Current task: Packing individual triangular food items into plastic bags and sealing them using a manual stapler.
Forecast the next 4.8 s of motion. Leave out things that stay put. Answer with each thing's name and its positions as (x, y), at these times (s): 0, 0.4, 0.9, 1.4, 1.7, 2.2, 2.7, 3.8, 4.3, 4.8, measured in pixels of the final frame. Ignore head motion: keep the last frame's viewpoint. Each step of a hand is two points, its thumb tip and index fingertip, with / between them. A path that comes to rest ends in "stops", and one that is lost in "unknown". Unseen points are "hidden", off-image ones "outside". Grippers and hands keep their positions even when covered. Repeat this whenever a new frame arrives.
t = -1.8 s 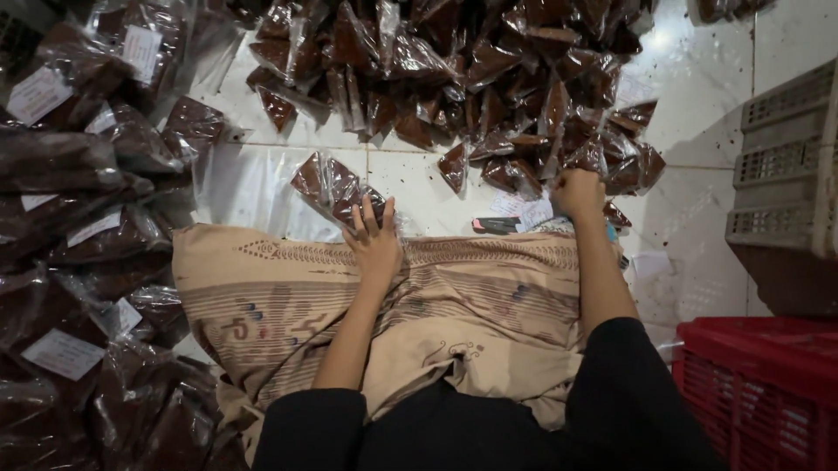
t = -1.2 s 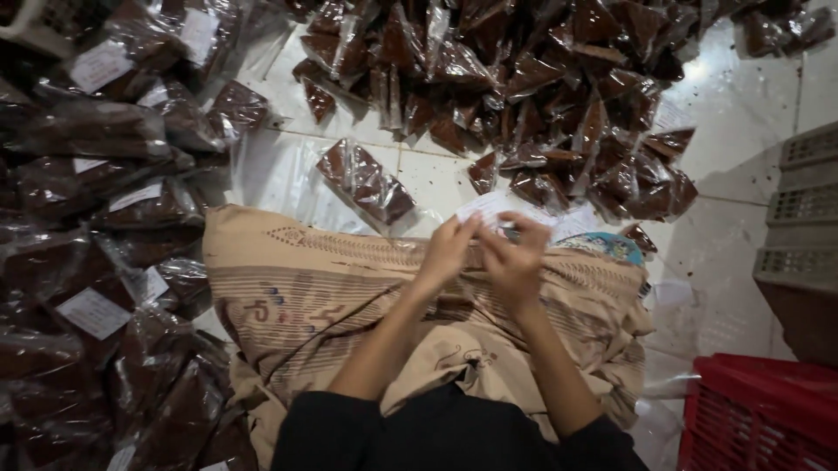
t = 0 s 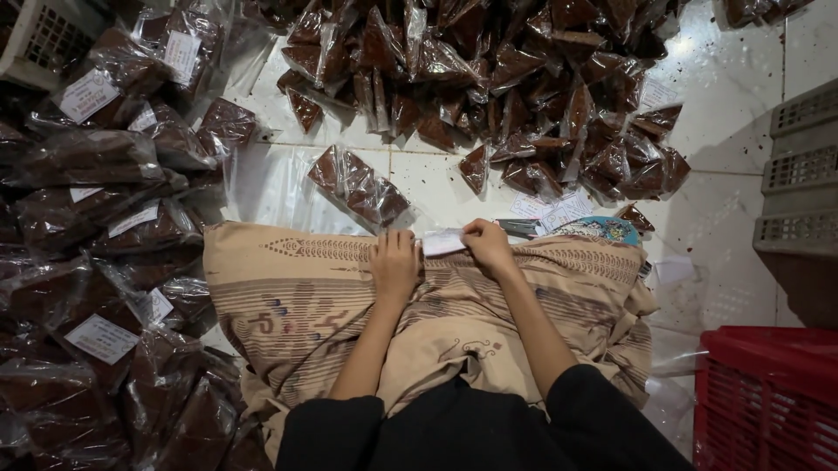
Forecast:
clear plastic bag of brown triangles: (361, 191) (372, 196) (377, 197) (362, 180) (350, 173) (350, 173) (350, 173) (368, 190) (379, 191) (385, 202)
white paper label: (443, 242) (398, 210) (403, 203) (377, 186) (362, 184) (362, 184) (362, 184) (379, 191) (384, 186) (391, 201)
wrapped brown triangle: hidden hidden hidden hidden hidden (488, 130) (526, 184) (424, 250) (437, 234) hidden
wrapped brown triangle: hidden hidden hidden hidden hidden (400, 108) (427, 169) hidden hidden hidden
left hand: (417, 241)/(410, 237) (436, 244)/(432, 243) (383, 183)/(372, 165) (391, 182)/(364, 146) (404, 122)/(410, 92) (405, 139)/(415, 119) (431, 170)/(426, 160) (413, 232)/(412, 234) (434, 236)/(429, 233) (448, 251)/(447, 248)
right hand: (460, 241)/(458, 235) (421, 221)/(423, 217) (410, 207)/(422, 209) (488, 126)/(443, 169) (424, 73)/(447, 26) (477, 125)/(483, 124) (509, 180)/(523, 173) (416, 254)/(418, 246) (435, 219)/(435, 215) (429, 236)/(435, 217)

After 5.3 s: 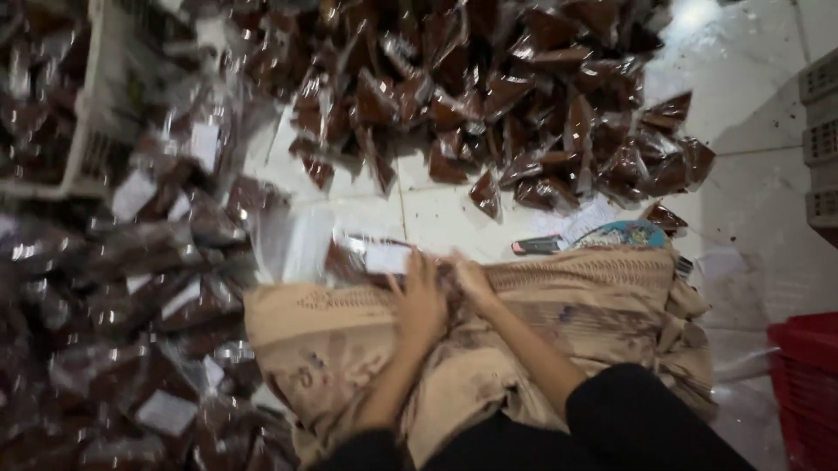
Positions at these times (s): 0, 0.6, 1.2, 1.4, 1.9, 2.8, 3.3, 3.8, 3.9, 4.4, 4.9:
clear plastic bag of brown triangles: (386, 259) (459, 270) (478, 275) (474, 280) (447, 298) (433, 291) (453, 286) (446, 275) (447, 276) (418, 272) hidden
small pink and metal stapler: (537, 245) (537, 245) (537, 245) (537, 245) (537, 245) (537, 245) (519, 235) (469, 237) (470, 237) (488, 208) (511, 218)
left hand: (445, 277)/(426, 249) (474, 291)/(465, 255) (466, 287)/(461, 275) (454, 283)/(453, 286) (447, 304)/(438, 304) (437, 283)/(428, 299) (452, 270)/(445, 263) (446, 266)/(438, 255) (450, 264)/(439, 260) (423, 262)/(412, 263) (387, 246)/(368, 213)
right hand: (443, 248)/(442, 256) (574, 213)/(528, 202) (513, 279)/(510, 249) (498, 263)/(504, 269) (441, 302)/(450, 272) (438, 302)/(442, 301) (518, 232)/(528, 223) (464, 214)/(455, 236) (452, 224)/(450, 247) (516, 184)/(478, 208) (474, 121)/(490, 102)

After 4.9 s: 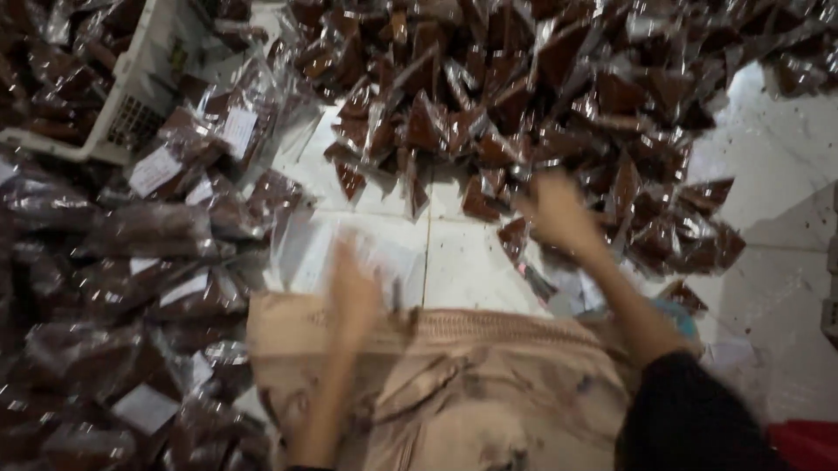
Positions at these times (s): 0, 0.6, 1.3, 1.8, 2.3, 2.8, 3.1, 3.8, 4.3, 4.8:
wrapped brown triangle: hidden hidden (433, 265) (418, 279) (486, 305) (465, 298) (451, 296) (411, 304) (410, 286) hidden
wrapped brown triangle: (513, 238) (513, 238) (513, 238) (513, 238) (503, 291) hidden hidden hidden hidden hidden
wrapped brown triangle: hidden hidden hidden hidden hidden hidden hidden (490, 247) (470, 298) (454, 305)
left hand: (414, 304)/(399, 267) (391, 282)/(390, 293) (401, 293)/(396, 290) (333, 254)/(321, 274) (430, 305)/(422, 295) (421, 317)/(416, 312) (429, 319)/(428, 317) (462, 278)/(465, 248) (437, 303)/(424, 272) (456, 327)/(445, 278)
right hand: (521, 198)/(537, 181) (515, 114)/(541, 94) (490, 287)/(497, 261) (428, 286)/(420, 268) (478, 293)/(495, 283) (454, 323)/(456, 296) (445, 302)/(446, 296) (503, 277)/(497, 249) (472, 315)/(467, 284) (456, 326)/(447, 286)

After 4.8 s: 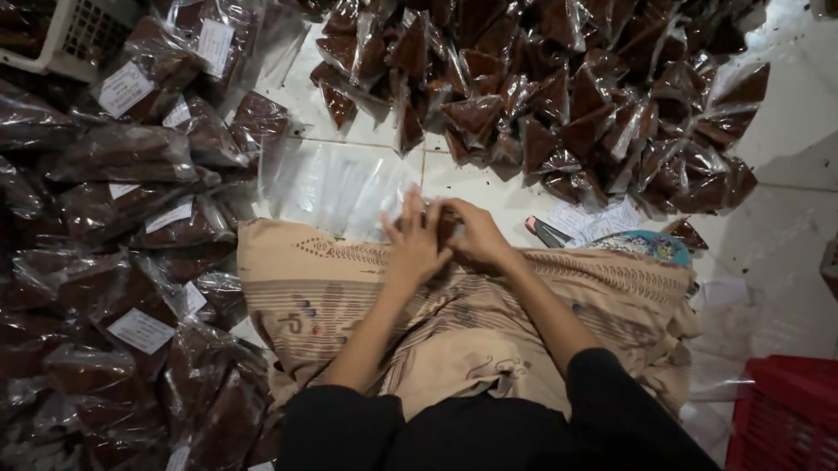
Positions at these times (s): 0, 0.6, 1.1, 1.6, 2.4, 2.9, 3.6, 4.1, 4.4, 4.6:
clear plastic bag of brown triangles: (416, 220) (394, 190) (418, 204) (411, 199) (406, 205) (410, 208) (399, 198) (392, 195) stops
wrapped brown triangle: hidden hidden hidden (494, 178) (476, 197) (443, 249) hidden hidden hidden hidden
wrapped brown triangle: hidden hidden hidden hidden hidden hidden hidden (502, 181) (521, 174) (482, 190)
wrapped brown triangle: hidden hidden hidden hidden hidden hidden hidden (463, 140) (453, 148) (455, 189)
left hand: (450, 247)/(439, 197) (402, 222)/(402, 212) (436, 200)/(423, 180) (457, 116)/(450, 89) (459, 235)/(442, 192) (431, 236)/(428, 233) (441, 225)/(439, 214) (452, 141)/(464, 132) (457, 154)/(446, 139) (453, 168)/(468, 165)
right hand: (449, 245)/(441, 205) (436, 230)/(430, 220) (464, 198)/(465, 188) (483, 170)/(494, 159) (464, 211)/(485, 167) (442, 248)/(437, 237) (489, 195)/(513, 187) (493, 192)/(512, 173) (519, 178)/(526, 169) (467, 191)/(472, 166)

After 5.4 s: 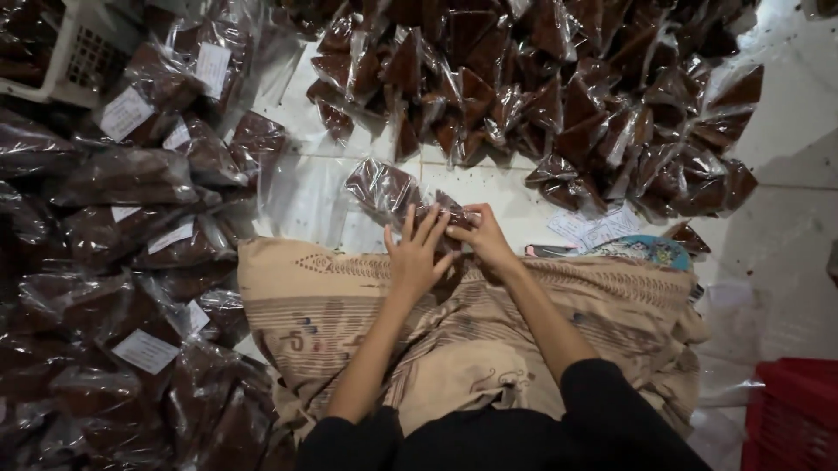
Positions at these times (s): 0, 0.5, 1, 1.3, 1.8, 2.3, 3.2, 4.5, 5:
clear plastic bag of brown triangles: (393, 196) (391, 196) (382, 187) (377, 182) (385, 202) (390, 198) (364, 175) (388, 203) (389, 208)
white paper label: hidden hidden hidden hidden (509, 229) (475, 269) (367, 191) (394, 208) (389, 208)
wrapped brown triangle: (456, 213) (440, 226) hidden hidden hidden hidden hidden hidden hidden
wrapped brown triangle: hidden hidden hidden hidden hidden hidden (468, 86) (486, 213) (448, 268)
left hand: (456, 252)/(450, 217) (418, 230)/(423, 215) (424, 229)/(427, 212) (455, 231)/(443, 192) (498, 232)/(486, 236) (446, 252)/(445, 257) (411, 155)/(406, 124) (466, 248)/(430, 217) (434, 259)/(434, 255)
right hand: (444, 239)/(459, 209) (444, 234)/(436, 217) (560, 222)/(559, 205) (542, 222)/(553, 216) (527, 226)/(541, 207) (497, 265)/(495, 260) (462, 120)/(470, 86) (468, 218)/(491, 195) (448, 260)/(442, 247)

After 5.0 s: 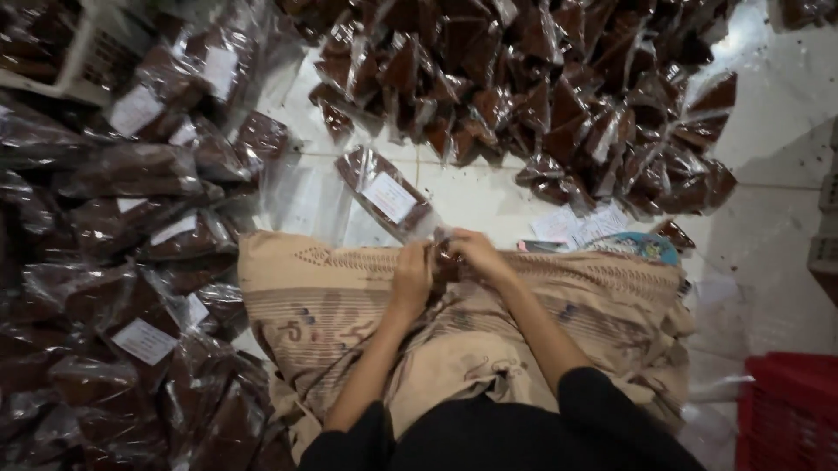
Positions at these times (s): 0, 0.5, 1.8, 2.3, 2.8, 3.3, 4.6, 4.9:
small pink and metal stapler: (542, 246) (542, 246) (542, 246) (542, 246) (542, 246) (505, 247) hidden hidden
clear plastic bag of brown triangles: (389, 198) (397, 198) (494, 269) (472, 286) (456, 284) (492, 299) (460, 287) (490, 274)
left hand: (433, 246)/(432, 243) (456, 253)/(458, 249) (475, 265)/(472, 261) (483, 291)/(462, 288) (466, 276)/(452, 262) (494, 286)/(487, 278) (470, 298)/(463, 262) (479, 294)/(481, 246)
right hand: (446, 249)/(440, 237) (447, 238)/(448, 226) (523, 262)/(537, 270) (475, 281)/(489, 260) (468, 285)/(467, 272) (503, 234)/(493, 245) (490, 286)/(493, 263) (510, 284)/(514, 229)

